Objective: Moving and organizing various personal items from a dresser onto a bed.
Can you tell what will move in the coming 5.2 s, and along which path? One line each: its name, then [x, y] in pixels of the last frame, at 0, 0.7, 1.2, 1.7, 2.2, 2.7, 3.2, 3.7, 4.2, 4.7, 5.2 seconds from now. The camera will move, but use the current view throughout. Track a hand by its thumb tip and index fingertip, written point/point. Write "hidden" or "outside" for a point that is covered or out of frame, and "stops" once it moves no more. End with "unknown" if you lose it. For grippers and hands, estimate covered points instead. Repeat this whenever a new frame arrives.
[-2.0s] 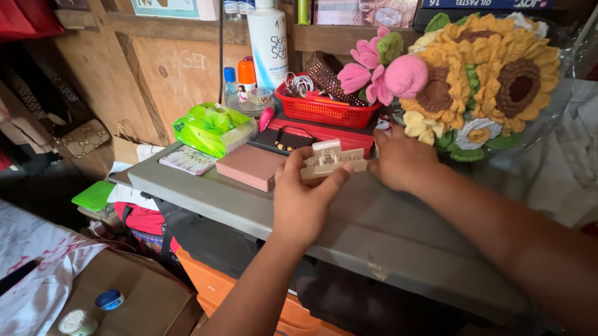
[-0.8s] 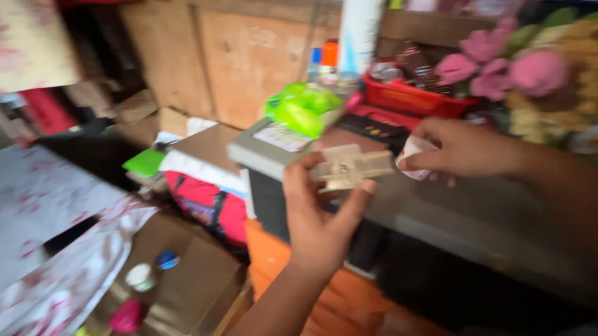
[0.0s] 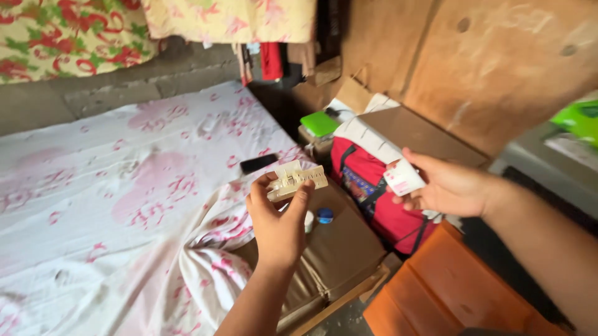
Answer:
cream hair claw clip: [296, 180] [326, 185] [358, 184] [348, 186] [317, 211] [275, 252] [247, 253] [244, 244] stops
small white jar with pink label: [404, 177] [354, 223] [353, 233] [348, 225] hidden hidden hidden [341, 231] stops
left hand: [308, 186]/[277, 177] [336, 162]/[316, 161] [359, 155]/[337, 157] [353, 161]/[331, 155] [323, 184]/[306, 183] [265, 222]/[260, 232] [249, 230]/[236, 241] [240, 228]/[238, 231] [257, 196]/[261, 200] [341, 181]/[342, 188] [546, 226]/[543, 227]
right hand: [404, 154]/[387, 172] [354, 219]/[357, 222] [352, 210]/[345, 211] [363, 212]/[359, 212] [324, 184]/[319, 191] [286, 185]/[285, 193] [286, 206]/[289, 214] [279, 190]/[278, 199] [310, 175]/[304, 181] [398, 178]/[386, 186] outside

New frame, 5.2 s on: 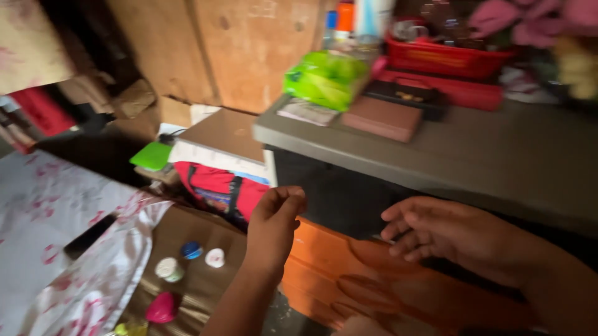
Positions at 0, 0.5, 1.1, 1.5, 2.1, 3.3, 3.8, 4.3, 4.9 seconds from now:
pink makeup brush case with mirror: [383, 118] [383, 118] [385, 119] [410, 121] [376, 122] [334, 123] [331, 129] [327, 122] [318, 123]
left hand: [296, 195]/[300, 194] [380, 147]/[362, 135] [358, 113]/[350, 111] [365, 129]/[374, 133] [336, 114]/[365, 135] [302, 107]/[364, 89] [324, 109]/[369, 99] [324, 97]/[375, 95] [333, 97]/[348, 107]
right hand: [409, 209]/[388, 220] [508, 157]/[476, 159] [407, 132]/[418, 133] [434, 110]/[434, 104] [411, 89]/[394, 92] [381, 128]/[364, 104] [387, 132]/[377, 112] [395, 123]/[376, 99] [381, 139]/[376, 102]

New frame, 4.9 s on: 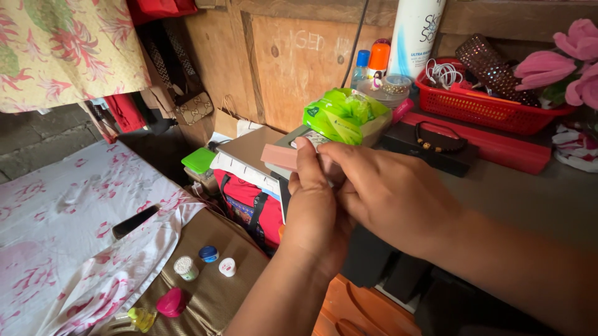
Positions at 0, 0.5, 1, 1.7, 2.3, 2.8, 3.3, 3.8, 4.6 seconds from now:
pink makeup brush case with mirror: [301, 161] [310, 163] [305, 159] [303, 145] [302, 149] [296, 143] [297, 135] [345, 155] [375, 180]
left hand: [298, 141]/[325, 151] [295, 144]/[347, 150] [275, 135]/[334, 131] [294, 119]/[338, 116] [300, 128]/[306, 145] [304, 125]/[290, 149] [308, 125]/[295, 136] [316, 152]/[379, 152] [369, 189]/[396, 186]
right hand: [336, 189]/[327, 154] [352, 168]/[324, 139] [338, 181]/[323, 149] [352, 161]/[334, 123] [361, 153]/[337, 108] [345, 168]/[331, 136] [352, 153]/[339, 119] [389, 67]/[394, 49] [403, 76]/[407, 67]

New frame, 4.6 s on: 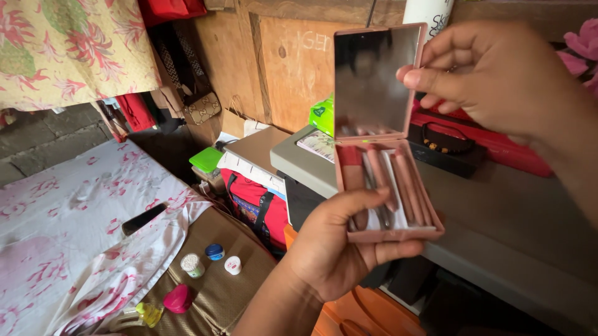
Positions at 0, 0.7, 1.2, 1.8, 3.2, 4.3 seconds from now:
pink makeup brush case with mirror: [383, 182] [368, 172] [357, 170] [363, 183] [349, 183] [321, 158]
left hand: [376, 191]/[404, 188] [334, 153]/[379, 160] [323, 152]/[374, 162] [368, 196]/[375, 189] [297, 164]/[351, 173] [324, 166]/[340, 159]
right hand: [413, 76]/[417, 68] [390, 105]/[383, 94] [377, 128]/[371, 117] [383, 112]/[375, 108] [375, 137]/[365, 125] [359, 144]/[350, 137]

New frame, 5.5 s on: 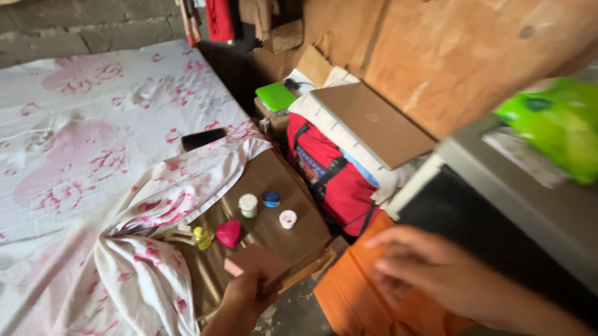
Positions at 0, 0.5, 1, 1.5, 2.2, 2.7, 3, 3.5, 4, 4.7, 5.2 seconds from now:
pink makeup brush case with mirror: [257, 266] [203, 269] [214, 273] [192, 267] hidden hidden hidden hidden hidden hidden hidden
stack of group photo cards: [525, 157] [525, 157] [525, 157] [525, 157] [525, 157] [525, 157] [525, 157] [525, 157] [525, 157] [578, 186] [594, 192]
left hand: [262, 274]/[268, 272] [211, 288]/[211, 283] [235, 298]/[235, 294] [230, 266]/[238, 271] [356, 165]/[380, 179] [597, 169]/[594, 190] outside/[585, 160] outside/[547, 145] outside/[553, 151] outside/[551, 169] outside/[578, 170]
right hand: [387, 260]/[371, 248] [233, 248]/[233, 250] [246, 257]/[246, 262] [256, 250]/[255, 254] [363, 185]/[351, 190] outside/[573, 198] outside outside outside outside outside

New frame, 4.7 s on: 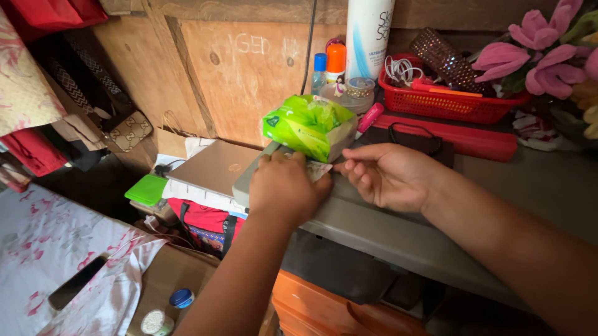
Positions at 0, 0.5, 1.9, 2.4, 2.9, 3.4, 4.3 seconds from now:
stack of group photo cards: [314, 170] [315, 174] [325, 164] [326, 163] [359, 151] [501, 149] [564, 182]
left hand: [328, 176]/[295, 167] [330, 184]/[302, 162] [319, 169]/[299, 134] [319, 174]/[300, 136] [337, 152]/[332, 126] [500, 152]/[485, 139] outside/[574, 162]
right hand: [349, 152]/[342, 165] [339, 157]/[340, 172] [336, 171]/[337, 167] [335, 169]/[337, 163] [383, 147]/[386, 157] [566, 156]/[546, 146] outside

